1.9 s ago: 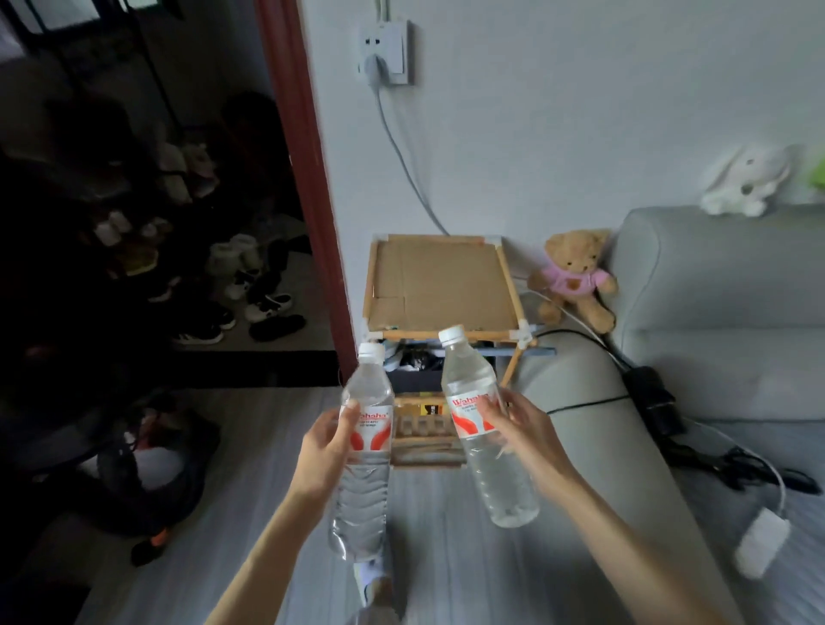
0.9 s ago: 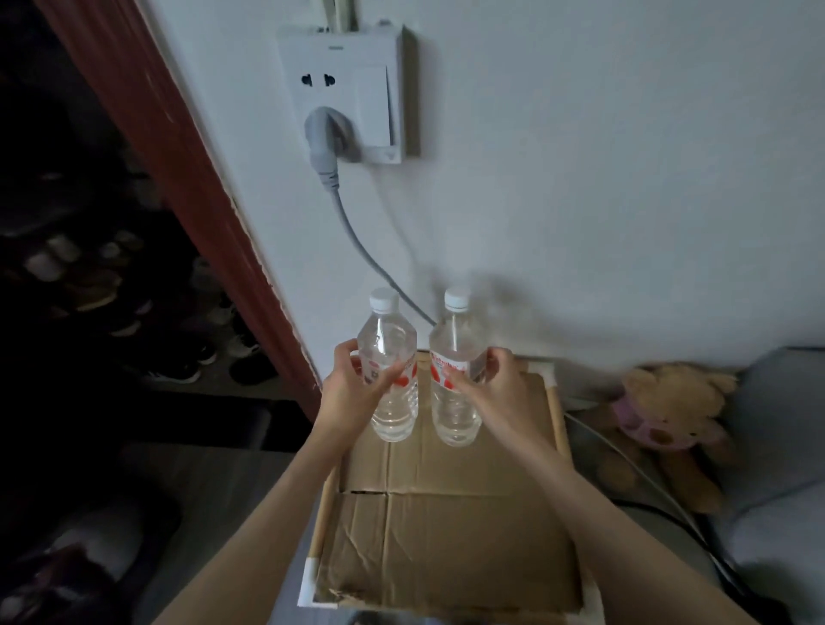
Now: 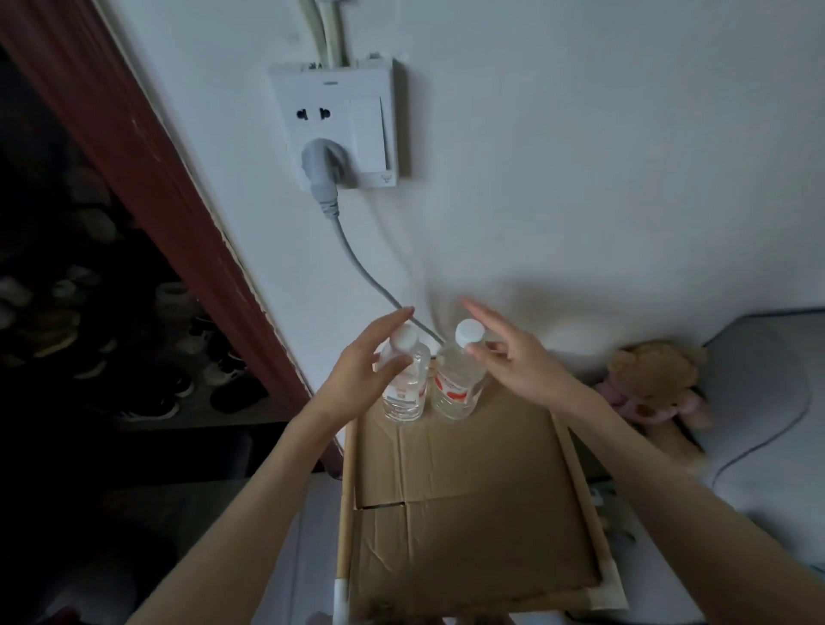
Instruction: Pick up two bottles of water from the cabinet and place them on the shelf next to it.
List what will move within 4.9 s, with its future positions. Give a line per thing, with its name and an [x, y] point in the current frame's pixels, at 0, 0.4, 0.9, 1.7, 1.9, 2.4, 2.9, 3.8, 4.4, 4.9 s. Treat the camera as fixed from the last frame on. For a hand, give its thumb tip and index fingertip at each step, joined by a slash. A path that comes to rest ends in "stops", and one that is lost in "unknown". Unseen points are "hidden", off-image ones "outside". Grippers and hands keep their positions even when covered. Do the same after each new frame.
clear water bottle with white cap: [405, 376] [405, 377] [406, 374] [406, 356] [406, 353] [411, 356] [419, 350] stops
clear water bottle with white cap: [459, 374] [456, 370] [457, 372] [450, 352] [450, 351] [459, 358] [464, 353] [461, 349] stops
left hand: [412, 356]/[414, 308] [415, 346]/[413, 310] [414, 337]/[408, 305] [408, 333]/[389, 314] [395, 358]/[373, 326] [420, 378]/[393, 355] [427, 379]/[403, 350] [426, 381]/[399, 352] [384, 452]/[345, 408] outside
right hand: [461, 346]/[455, 296] [449, 340]/[449, 308] [446, 348]/[451, 323] [442, 339]/[457, 294] [446, 372]/[470, 314] [440, 383]/[453, 348] [447, 381]/[460, 349] [445, 377]/[456, 351] [430, 442]/[450, 398] outside

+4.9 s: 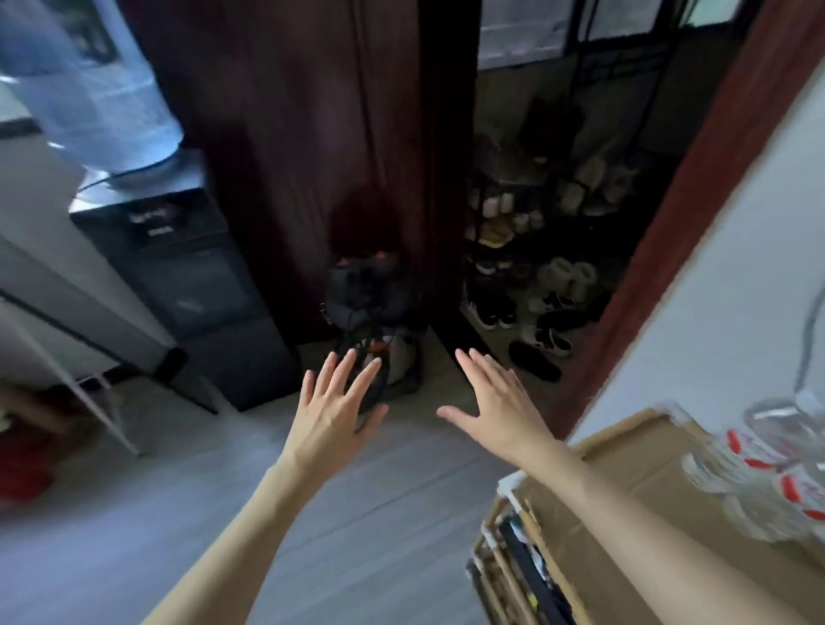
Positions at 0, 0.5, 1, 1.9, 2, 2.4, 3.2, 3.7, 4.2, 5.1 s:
left hand: [383, 406]/[373, 363] outside unknown
right hand: [436, 402]/[459, 341] outside outside unknown

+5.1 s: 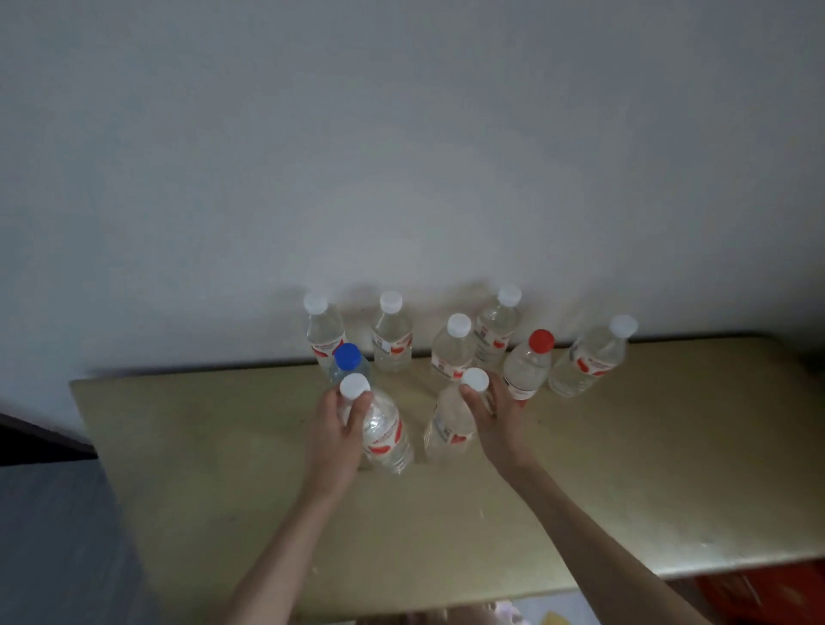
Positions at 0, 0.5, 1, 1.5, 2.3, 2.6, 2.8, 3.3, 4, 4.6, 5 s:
clear water bottle with white cap: [379, 427] [454, 528] outside hidden hidden hidden hidden hidden hidden hidden hidden
clear water bottle with white cap: [455, 417] [571, 623] hidden hidden hidden hidden hidden hidden hidden hidden hidden
left hand: [368, 393]/[364, 389] [485, 482]/[494, 464] unknown
right hand: [458, 386]/[464, 373] [660, 610]/[649, 611] unknown

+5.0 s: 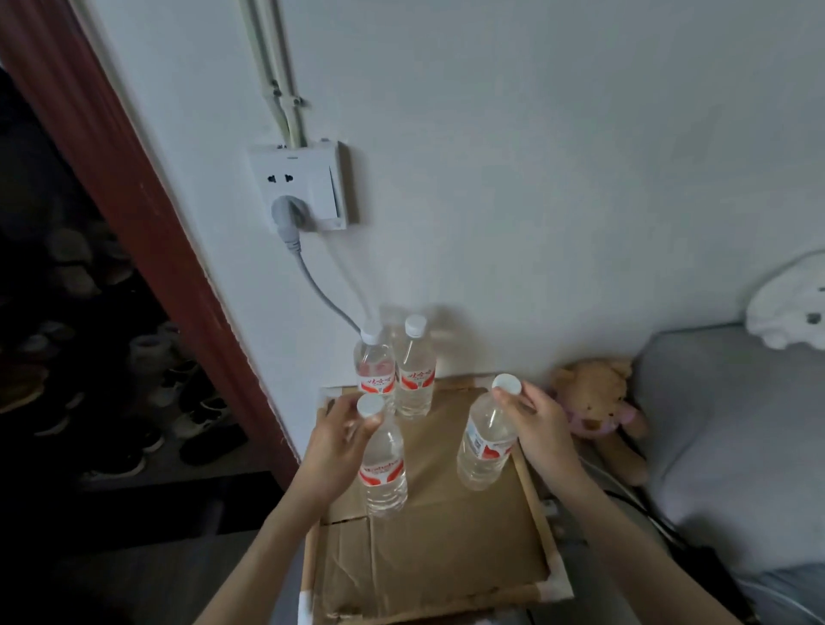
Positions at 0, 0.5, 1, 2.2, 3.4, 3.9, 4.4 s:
clear water bottle with white cap: [380, 459] [397, 418] [399, 415] [394, 417] [388, 404] [381, 407] [381, 408]
clear water bottle with white cap: [489, 436] [476, 369] [472, 369] [471, 372] [456, 364] stops
left hand: [384, 412]/[380, 393] [398, 375]/[386, 365] [408, 379]/[401, 357] [396, 383]/[394, 353] [411, 434]/[361, 402] [383, 433]/[376, 409] [383, 432]/[372, 408]
right hand: [492, 390]/[491, 390] [471, 337]/[470, 335] [472, 337]/[468, 323] [468, 347]/[471, 333] [446, 394]/[459, 361] [441, 395]/[453, 376] [441, 395]/[456, 374]

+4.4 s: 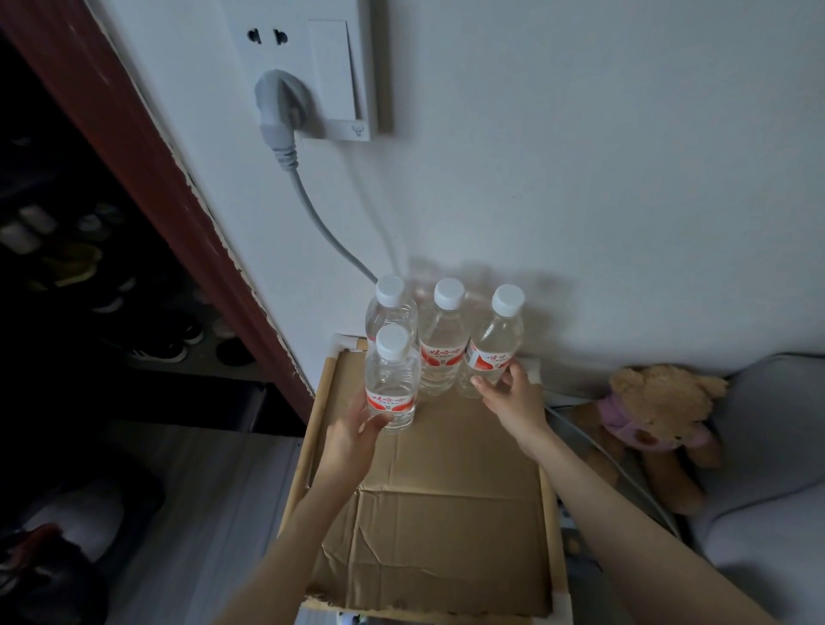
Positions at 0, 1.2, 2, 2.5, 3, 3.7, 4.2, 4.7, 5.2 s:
clear water bottle with white cap: [392, 380] [388, 380] [385, 388] [388, 391] [388, 390] [387, 391] [403, 407] hidden hidden
clear water bottle with white cap: [490, 345] [492, 342] [487, 362] [487, 362] [487, 362] [490, 355] [513, 388] hidden hidden
left hand: [388, 411]/[383, 377] [390, 412]/[381, 373] [399, 397]/[361, 340] [400, 389]/[377, 336] [398, 388]/[376, 338] [404, 390]/[376, 337] [328, 405]/[291, 327] unknown
right hand: [468, 377]/[493, 353] [465, 372]/[498, 351] [490, 303]/[509, 266] [441, 300]/[440, 277] [459, 300]/[462, 246] [479, 307]/[487, 269] [419, 318]/[411, 238] unknown

